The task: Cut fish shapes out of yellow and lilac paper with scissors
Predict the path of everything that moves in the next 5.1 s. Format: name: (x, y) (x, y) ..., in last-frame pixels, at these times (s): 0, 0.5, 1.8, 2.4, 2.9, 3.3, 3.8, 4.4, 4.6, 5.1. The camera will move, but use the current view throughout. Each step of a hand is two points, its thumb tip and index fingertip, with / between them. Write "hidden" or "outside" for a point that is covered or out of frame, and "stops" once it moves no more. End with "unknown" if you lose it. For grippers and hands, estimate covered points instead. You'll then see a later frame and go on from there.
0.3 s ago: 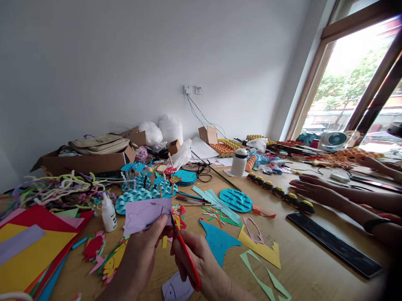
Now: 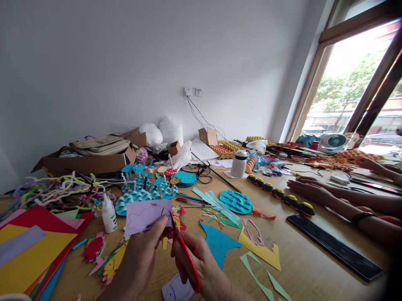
right hand: (172, 235)/(174, 257) (172, 236)/(175, 259) (170, 244)/(174, 260) stops

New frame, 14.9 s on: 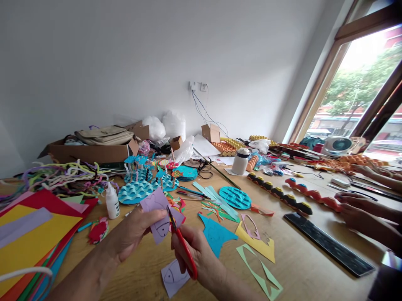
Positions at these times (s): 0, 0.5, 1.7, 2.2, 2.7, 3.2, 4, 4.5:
red-handled scissors: (181, 238) (180, 236) (190, 191) (192, 171) (187, 174) (177, 209) (179, 215) (179, 214)
lilac paper with fish drawing: (160, 212) (161, 213) (158, 207) (167, 180) (161, 176) (155, 175) (159, 180) (159, 180)
left hand: (169, 210)/(168, 213) (171, 212)/(171, 215) (167, 208)/(165, 205) (143, 179)/(146, 189) (166, 181)/(162, 191) (157, 181)/(156, 186) (161, 184)/(161, 190) (163, 183)/(163, 188)
right hand: (171, 233)/(174, 250) (171, 233)/(174, 247) (175, 201)/(180, 196) (178, 175)/(184, 176) (173, 175)/(179, 177) (165, 201)/(174, 223) (171, 216)/(175, 226) (170, 214)/(173, 226)

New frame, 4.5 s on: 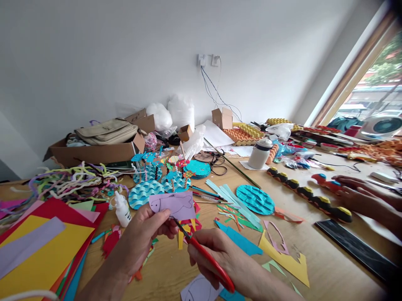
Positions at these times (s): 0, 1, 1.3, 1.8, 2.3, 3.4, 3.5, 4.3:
red-handled scissors: (199, 247) (201, 249) (203, 252) (203, 252) (203, 252) (204, 244) stops
lilac paper with fish drawing: (172, 206) (175, 207) (177, 208) (178, 209) (179, 210) (178, 204) (178, 204) (184, 213)
left hand: (177, 211)/(177, 217) (176, 211)/(178, 216) (176, 209)/(176, 216) (176, 210)/(176, 219) (178, 212)/(177, 220) (178, 208)/(176, 205) (180, 209)/(179, 204) (191, 211)/(193, 200)
right hand: (188, 248)/(194, 267) (190, 249)/(202, 266) (191, 249)/(204, 266) (193, 252)/(207, 268) (195, 252)/(206, 268) (196, 243)/(210, 257) (195, 240)/(203, 255) (198, 232)/(191, 255)

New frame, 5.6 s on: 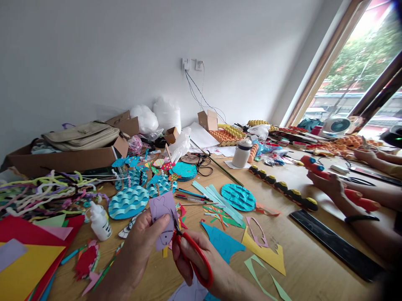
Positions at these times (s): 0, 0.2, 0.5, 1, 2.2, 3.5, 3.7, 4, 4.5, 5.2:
left hand: (174, 213)/(177, 212) (175, 213)/(177, 211) (176, 214)/(177, 215) (176, 212)/(179, 216) (177, 214)/(181, 212) (178, 215)/(178, 218) (180, 214)/(180, 217) (179, 216)/(180, 217) (177, 213)/(179, 216) (177, 214)/(173, 220)
right hand: (179, 236)/(174, 260) (180, 235)/(175, 259) (180, 237)/(175, 257) (181, 237)/(179, 258) (181, 240)/(180, 258) (184, 240)/(184, 258) stops

